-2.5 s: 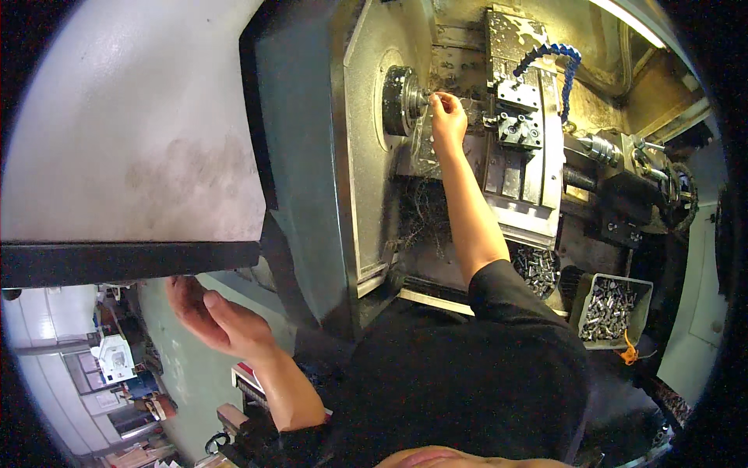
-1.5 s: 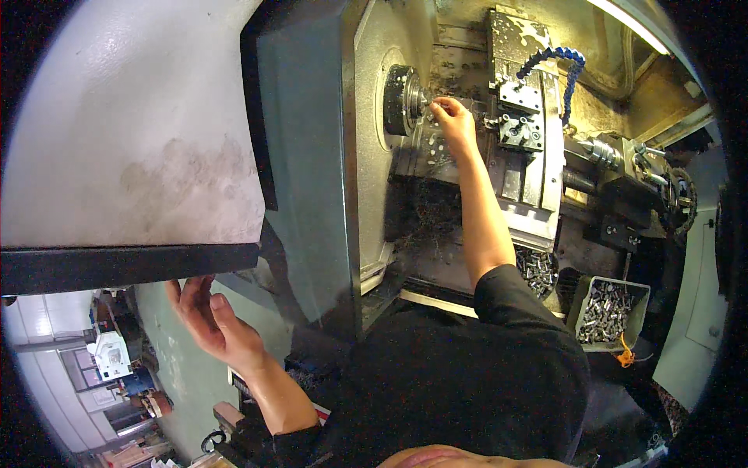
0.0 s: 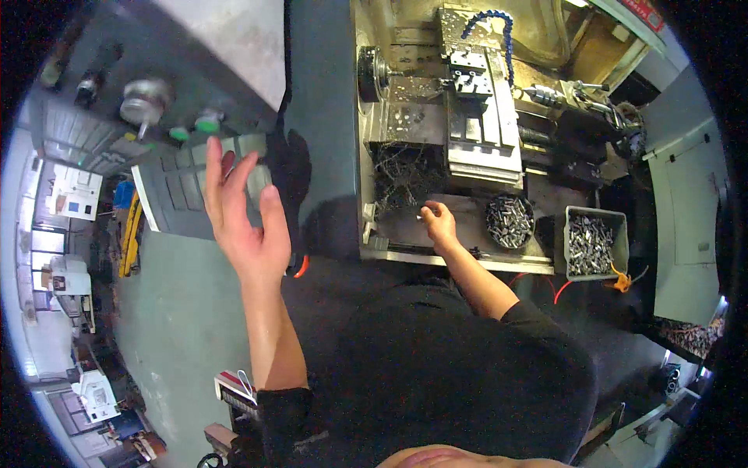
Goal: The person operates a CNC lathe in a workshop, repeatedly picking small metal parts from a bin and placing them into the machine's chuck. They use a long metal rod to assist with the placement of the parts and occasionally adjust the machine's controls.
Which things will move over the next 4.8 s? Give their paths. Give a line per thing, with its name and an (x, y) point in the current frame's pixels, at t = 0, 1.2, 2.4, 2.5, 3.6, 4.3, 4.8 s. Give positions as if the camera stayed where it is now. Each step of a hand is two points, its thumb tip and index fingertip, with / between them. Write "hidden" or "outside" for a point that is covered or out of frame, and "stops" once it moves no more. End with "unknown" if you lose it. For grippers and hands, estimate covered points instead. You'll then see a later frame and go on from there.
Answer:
dark gray sliding lathe door with grid window: (286, 175) (301, 164) (439, 240) (439, 240) hidden hidden hidden
small silver metal part: (420, 218) (523, 314) hidden hidden hidden (307, 364) (326, 431)
left hand: (264, 186)/(252, 158) (330, 259)/(322, 257) (325, 366)/(317, 364) (320, 373)/(312, 370) (371, 451)/(377, 452) (418, 461)/(423, 459) (465, 460)/(467, 457)
right hand: (423, 208)/(426, 204) (522, 301)/(520, 307) (462, 273)/(465, 269) (456, 273)/(458, 269) (283, 323)/(280, 323) (310, 365)/(308, 362) (327, 429)/(328, 429)

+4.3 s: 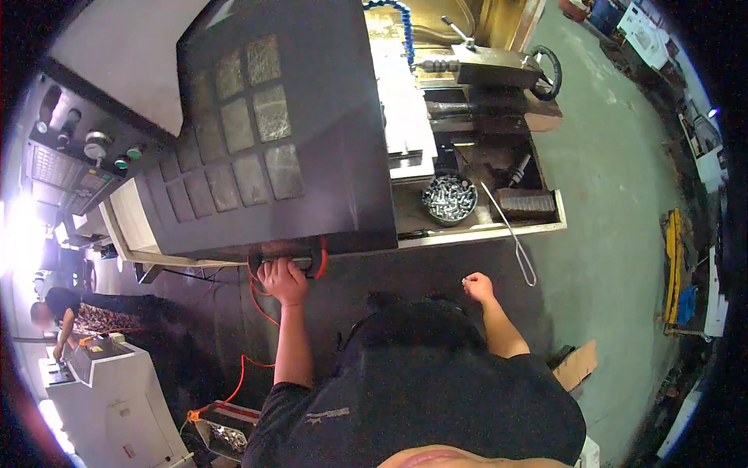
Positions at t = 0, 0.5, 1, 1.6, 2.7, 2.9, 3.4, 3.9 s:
dark gray sliding lathe door with grid window: (286, 146) (233, 173) (215, 203) (218, 177) stops
small silver metal part: (465, 281) (420, 230) hidden hidden hidden (306, 91) stops
small silver metal part: hidden hidden (300, 86) (300, 86) (309, 91) (309, 100) (310, 125) (311, 150)
left hand: (290, 261)/(286, 259) (243, 266)/(243, 267) (226, 276)/(223, 273) (172, 286)/(173, 280) (142, 207)/(131, 202) (143, 209)/(137, 203) (151, 213)/(149, 209) (173, 196)/(168, 182)
right hand: (462, 279)/(465, 280) (420, 234)/(419, 229) (341, 83)/(335, 78) (330, 73)/(323, 71) (308, 90)/(310, 88) (306, 92)/(308, 90) (305, 91)/(307, 91) (307, 145)/(311, 135)

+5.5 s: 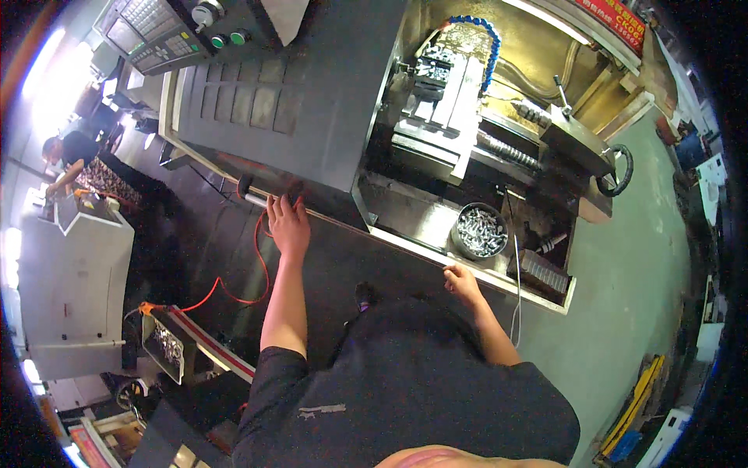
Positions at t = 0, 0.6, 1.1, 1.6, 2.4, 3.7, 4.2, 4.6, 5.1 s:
dark gray sliding lathe door with grid window: (178, 442) (178, 442) (178, 442) (178, 442) (178, 442) outside outside stops
dark gray sliding lathe door with grid window: (292, 111) (334, 125) (375, 140) (394, 145) stops
long metal hook rod with loop handle: (517, 257) (515, 257) (519, 300) (554, 335) (177, 266) (234, 341) (227, 364) (256, 398) (234, 377)
left hand: (300, 204)/(285, 196) (339, 234)/(322, 210) (364, 253)/(363, 228) (290, 271)/(288, 259) (188, 335)/(183, 333) (298, 433)/(310, 432) (323, 442)/(331, 440) stops
right hand: (445, 271)/(444, 270) (508, 306)/(524, 288) (508, 354)/(513, 349) (518, 368)/(533, 360) (232, 284)/(225, 281) (209, 278)/(211, 287) (208, 316)/(216, 326) (256, 399)/(254, 400) (233, 355)/(233, 360)

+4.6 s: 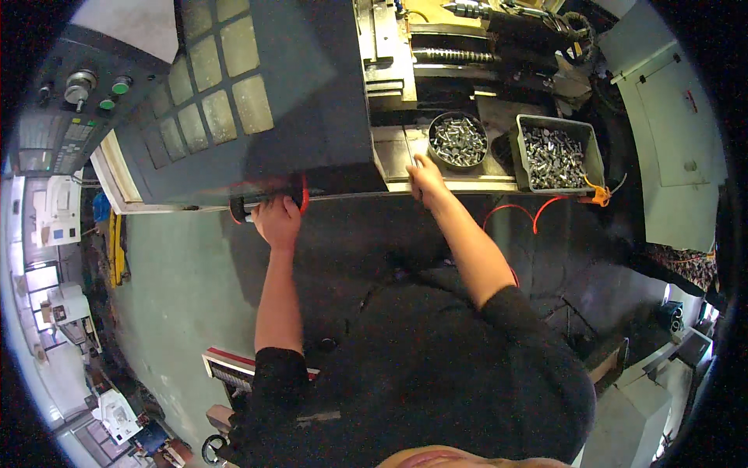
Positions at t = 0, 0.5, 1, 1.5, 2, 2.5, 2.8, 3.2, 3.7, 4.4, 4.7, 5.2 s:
dark gray sliding lathe door with grid window: (263, 105) (259, 100) (252, 94) (250, 89) (245, 92) (245, 90) (248, 94) (252, 91) (252, 96) (253, 97) (269, 90) (250, 94)
long metal hook rod with loop handle: (411, 158) (447, 176) (455, 212) (410, 139) (451, 194) (509, 203) (512, 193) (509, 167) (506, 158) stops
right hand: (406, 166)/(413, 153) (456, 214)/(457, 200) (488, 270)/(480, 252) (405, 157)/(408, 152) (477, 248)/(476, 225) (523, 307)/(532, 284) (516, 279)/(527, 256) (507, 214)/(514, 192) (537, 230)/(547, 217) (528, 165)/(532, 155) stops

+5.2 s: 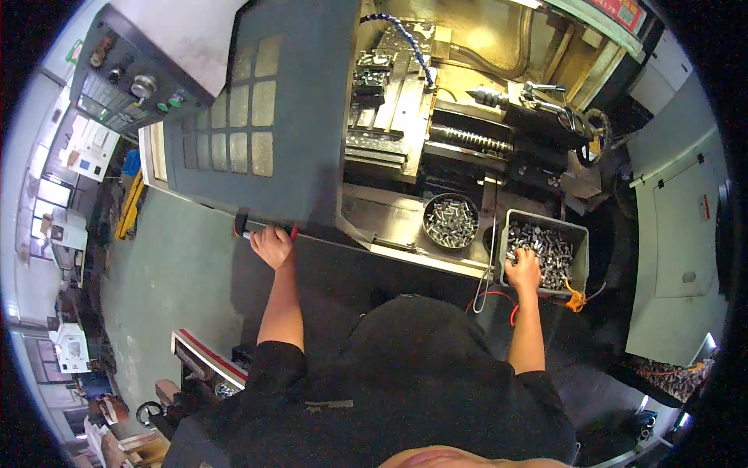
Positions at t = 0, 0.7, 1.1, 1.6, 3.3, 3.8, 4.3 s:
dark gray sliding lathe door with grid window: (271, 138) (268, 136) (275, 135) (278, 123) (276, 130) stops
small silver metal part: hidden hidden hidden (516, 251) (541, 255) (535, 251) (521, 247)
right hand: (508, 262)/(518, 252) (513, 260)/(520, 253) (512, 258)/(518, 251) (507, 258)/(516, 253) (544, 250)/(541, 250) (532, 247)/(535, 245) (518, 244)/(523, 246)

